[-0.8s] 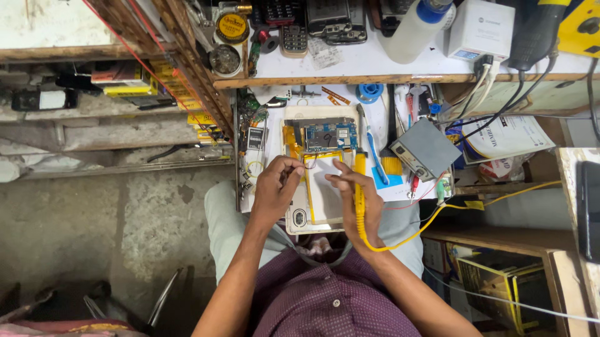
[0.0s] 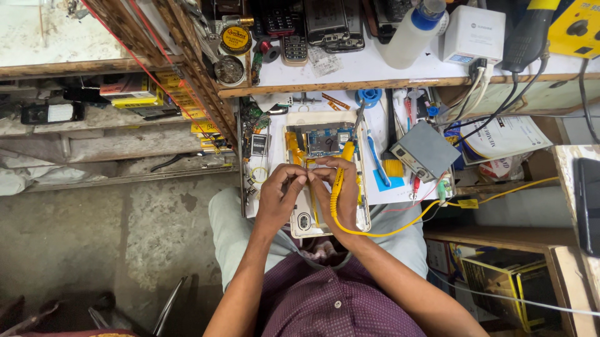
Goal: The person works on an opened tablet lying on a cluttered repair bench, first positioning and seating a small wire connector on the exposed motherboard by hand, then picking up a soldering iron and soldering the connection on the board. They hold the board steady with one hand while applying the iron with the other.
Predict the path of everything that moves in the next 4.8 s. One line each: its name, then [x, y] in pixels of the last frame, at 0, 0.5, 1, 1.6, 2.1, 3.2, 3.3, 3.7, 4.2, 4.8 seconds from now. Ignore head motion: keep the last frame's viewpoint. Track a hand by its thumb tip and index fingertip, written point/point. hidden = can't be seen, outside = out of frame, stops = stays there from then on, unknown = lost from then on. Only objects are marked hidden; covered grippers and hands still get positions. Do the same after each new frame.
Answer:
yellow soldering iron: [348, 153] [343, 152] [346, 155] [349, 154] [348, 152] [343, 154] [337, 155] stops

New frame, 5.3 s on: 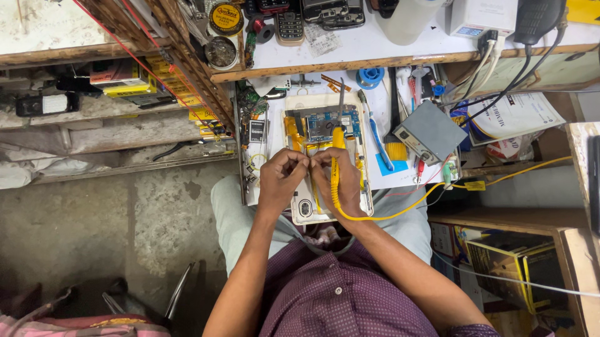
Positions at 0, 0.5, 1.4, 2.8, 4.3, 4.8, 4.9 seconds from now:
yellow soldering iron: [337, 139] [341, 140] [375, 195] [386, 185] [348, 144] stops
right hand: [313, 163]/[322, 155] [319, 162]/[327, 153] [373, 200]/[377, 189] [377, 198]/[386, 183] [315, 166]/[323, 156] stops

